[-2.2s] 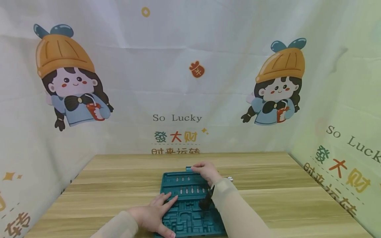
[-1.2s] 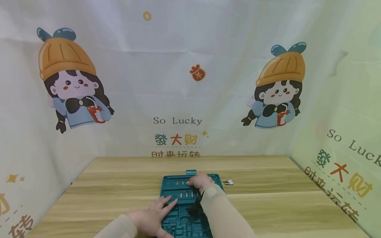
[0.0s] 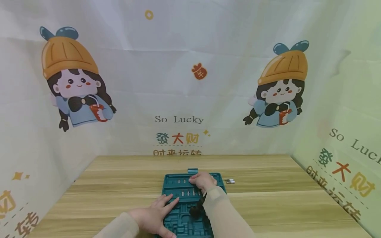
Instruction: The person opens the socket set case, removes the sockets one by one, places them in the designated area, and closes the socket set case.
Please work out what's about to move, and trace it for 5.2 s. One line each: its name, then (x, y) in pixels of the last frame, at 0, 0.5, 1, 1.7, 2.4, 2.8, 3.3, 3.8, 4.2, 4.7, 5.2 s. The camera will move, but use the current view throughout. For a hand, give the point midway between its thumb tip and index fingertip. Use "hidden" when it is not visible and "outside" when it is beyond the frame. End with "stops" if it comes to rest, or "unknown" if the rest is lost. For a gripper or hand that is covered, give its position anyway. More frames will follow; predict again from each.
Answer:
small silver bit socket: hidden (190, 179) (191, 171) (220, 168) (231, 183) stops
right hand: (186, 175) (186, 173) (187, 168) (213, 167) (225, 180) (226, 181) (226, 181) (226, 180) (219, 171) (195, 167) (183, 173)

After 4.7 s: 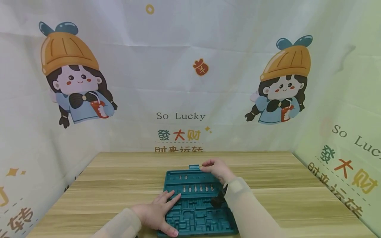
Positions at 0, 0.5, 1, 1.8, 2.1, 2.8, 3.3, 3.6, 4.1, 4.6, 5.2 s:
small silver bit socket: (186, 177) (186, 177) (185, 178) hidden hidden (186, 175) (186, 171) (190, 167) (205, 165) (225, 170) (235, 183)
right hand: (197, 164) (184, 170) (183, 173) (183, 173) (182, 173) (182, 171) (182, 168) (185, 166) (201, 164) (220, 168) (228, 179)

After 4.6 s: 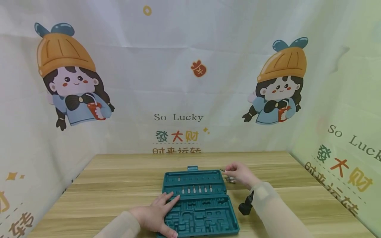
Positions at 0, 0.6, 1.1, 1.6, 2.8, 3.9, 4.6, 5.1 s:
small silver bit socket: (223, 171) (234, 183) stops
right hand: (219, 168) (227, 179) (227, 180) (227, 180) (184, 166) (175, 175) stops

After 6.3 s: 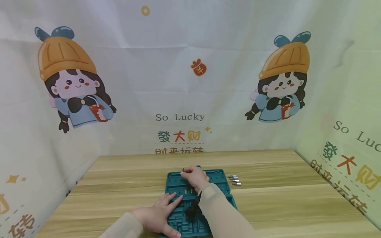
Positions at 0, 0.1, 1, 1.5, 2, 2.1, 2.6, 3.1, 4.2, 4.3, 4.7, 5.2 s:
small silver bit socket: (183, 171) (186, 168) (213, 169) (233, 178) (238, 187) (238, 187) (239, 187) (239, 187) hidden hidden (239, 187) (239, 187)
right hand: (179, 168) (180, 166) (208, 166) (228, 174) (233, 182) (233, 182) (233, 183) (234, 182) (202, 171) (200, 172) (200, 175) (199, 177)

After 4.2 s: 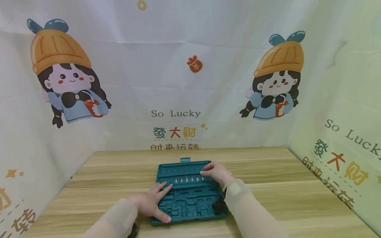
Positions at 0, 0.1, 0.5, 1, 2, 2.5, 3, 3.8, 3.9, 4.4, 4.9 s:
small silver bit socket: (202, 178) (202, 178) (202, 177) hidden hidden (201, 176) (204, 169) (222, 175) (225, 177) (233, 186) (233, 186)
right hand: (197, 168) (195, 168) (194, 171) (194, 174) (195, 172) (195, 171) (198, 166) (217, 172) (220, 175) (227, 182) (227, 182)

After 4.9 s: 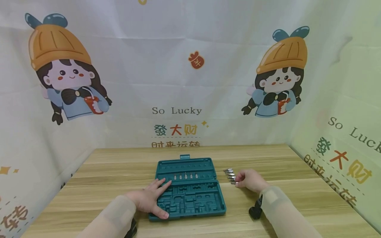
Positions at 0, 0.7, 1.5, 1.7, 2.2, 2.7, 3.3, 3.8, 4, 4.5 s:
right hand: (229, 180) (216, 168) (193, 165) (192, 167) (191, 172) (191, 172) (191, 171) (191, 172) (191, 172) (192, 168)

